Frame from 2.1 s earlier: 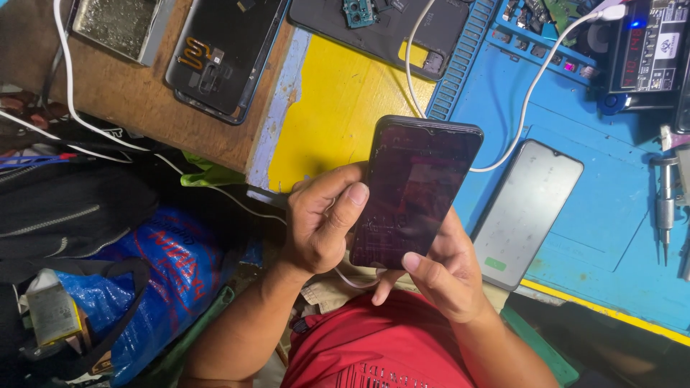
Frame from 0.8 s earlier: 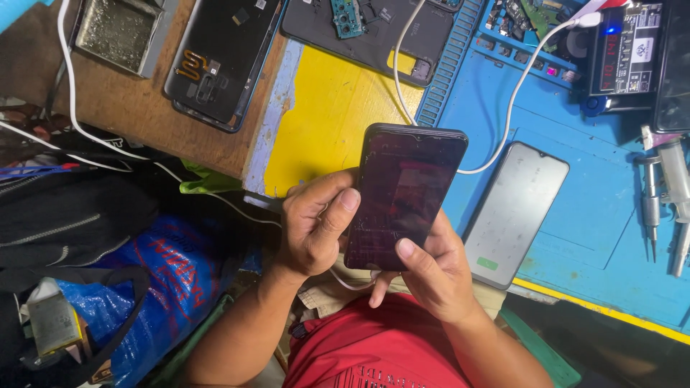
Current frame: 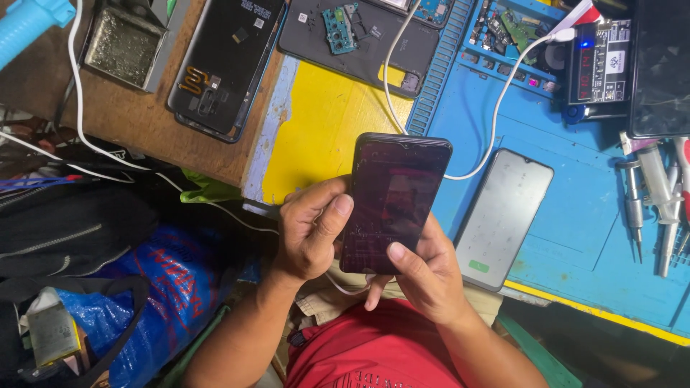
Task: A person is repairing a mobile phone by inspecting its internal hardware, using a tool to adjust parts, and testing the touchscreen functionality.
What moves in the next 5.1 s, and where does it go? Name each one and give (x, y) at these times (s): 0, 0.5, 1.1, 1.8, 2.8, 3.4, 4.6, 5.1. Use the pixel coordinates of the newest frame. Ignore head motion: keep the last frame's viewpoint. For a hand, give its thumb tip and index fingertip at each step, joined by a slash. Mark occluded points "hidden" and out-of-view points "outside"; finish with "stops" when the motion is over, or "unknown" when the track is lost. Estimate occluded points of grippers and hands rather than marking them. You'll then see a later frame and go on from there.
black smartphone with dim screen: (394, 203) (394, 202) (394, 204) (394, 204) (392, 204) (396, 204) (413, 196) (422, 208)
left hand: (344, 198)/(363, 203) (344, 198)/(363, 201) (346, 198)/(365, 206) (344, 199)/(363, 204) (345, 198)/(365, 200) (346, 204)/(371, 197) (371, 257)/(376, 183) (374, 269)/(386, 197)
right hand: (393, 249)/(387, 201) (393, 250)/(386, 201) (397, 244)/(387, 202) (393, 243)/(385, 209) (392, 252)/(386, 206) (388, 252)/(388, 204) (409, 277)/(410, 193) (432, 260)/(422, 205)

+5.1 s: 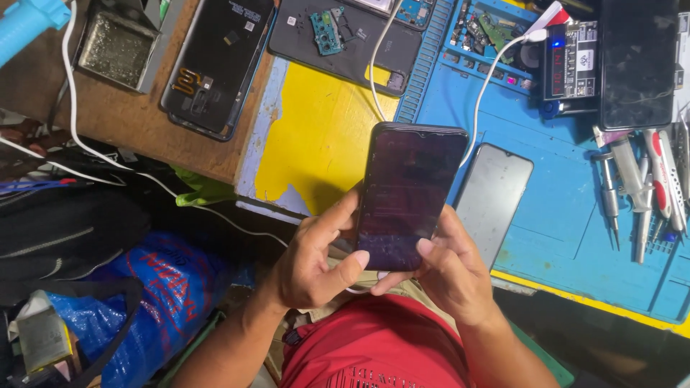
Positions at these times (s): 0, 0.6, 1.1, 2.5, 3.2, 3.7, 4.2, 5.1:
black smartphone with dim screen: (409, 196) (404, 198) (406, 202) (409, 204) (410, 202) (411, 204) (409, 203) (408, 210)
left hand: (364, 254)/(374, 186) (362, 256)/(366, 194) (363, 258)/(368, 195) (365, 259)/(373, 203) (370, 256)/(375, 195) (376, 253)/(382, 201) (372, 255)/(375, 200) (371, 259)/(381, 209)
right hand: (420, 246)/(409, 195) (401, 258)/(401, 195) (389, 267)/(401, 194) (404, 260)/(400, 213) (400, 272)/(401, 208) (396, 260)/(400, 207) (409, 265)/(398, 210) (411, 272)/(397, 216)

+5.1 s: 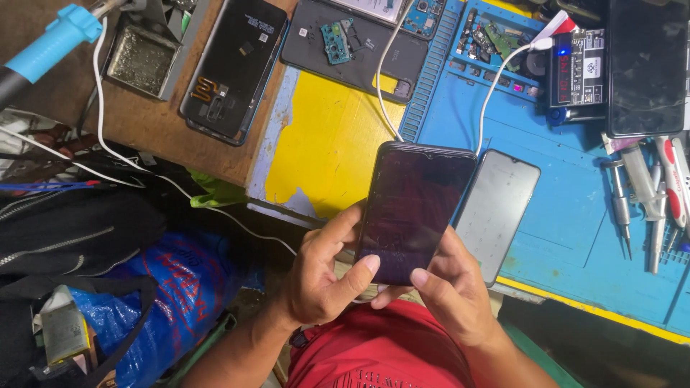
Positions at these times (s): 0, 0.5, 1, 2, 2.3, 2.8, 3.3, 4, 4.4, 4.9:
black smartphone with dim screen: (412, 213) (416, 216) (405, 218) (427, 203) (427, 202) (426, 204) stops
left hand: (375, 260)/(385, 212) (375, 260)/(388, 216) (373, 231)/(381, 194) (381, 253)/(392, 200) (378, 257)/(385, 197) (378, 258)/(387, 199) stops
right hand: (414, 274)/(402, 220) (415, 278)/(403, 222) (407, 278)/(398, 224) (424, 266)/(418, 209) (424, 264)/(421, 203) (423, 266)/(419, 206) (423, 268)/(419, 207) (414, 265)/(417, 208) (401, 273)/(411, 211) (428, 257)/(410, 215)

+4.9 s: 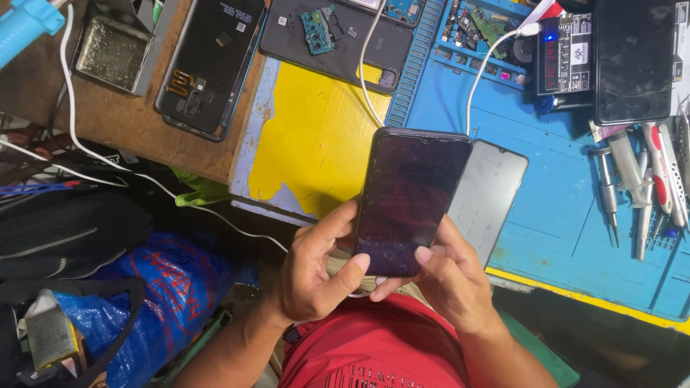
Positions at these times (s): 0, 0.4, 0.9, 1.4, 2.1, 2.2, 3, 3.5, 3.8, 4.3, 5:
right hand: (416, 251)/(398, 208) (411, 259)/(398, 208) (408, 268)/(399, 211) (407, 270)/(401, 208) (386, 270)/(406, 200) (386, 268)/(404, 206) (397, 273)/(403, 205) (394, 274)/(399, 207) (393, 269)/(399, 208) (405, 265)/(404, 200) (408, 270)/(409, 202)

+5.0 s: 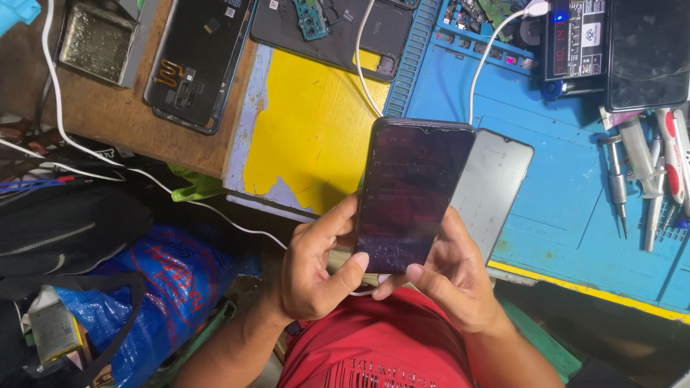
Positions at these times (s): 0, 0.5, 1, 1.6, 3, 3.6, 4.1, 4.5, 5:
left hand: (363, 256)/(375, 192) (362, 257)/(376, 192) (365, 256)/(376, 196) (364, 255)/(378, 196) (367, 263)/(380, 203) (366, 262)/(384, 207) (367, 261)/(381, 201) (368, 263)/(379, 200) (366, 264)/(384, 208)
right hand: (408, 268)/(409, 197) (404, 262)/(409, 193) (412, 260)/(405, 199) (399, 271)/(403, 203) (401, 258)/(404, 198) (407, 261)/(403, 199) (406, 268)/(401, 202) (428, 247)/(396, 206) (421, 261)/(398, 207)

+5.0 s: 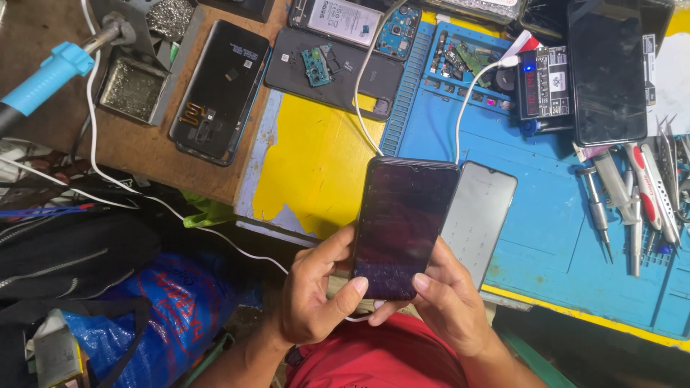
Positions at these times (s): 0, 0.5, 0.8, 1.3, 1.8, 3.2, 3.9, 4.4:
black smartphone with dim screen: (403, 227) (403, 230) (401, 231) (400, 232) (401, 232) (378, 243) stops
left hand: (363, 281)/(379, 230) (362, 283)/(377, 232) (361, 283)/(376, 232) (360, 284)/(375, 233) (362, 284)/(378, 234) (359, 239)/(366, 213) (357, 244)/(365, 223) (356, 244)/(360, 216)
right hand: (413, 279)/(393, 231) (410, 285)/(392, 237) (407, 288)/(390, 238) (406, 289)/(390, 241) (404, 292)/(391, 240) (382, 301)/(373, 243) stops

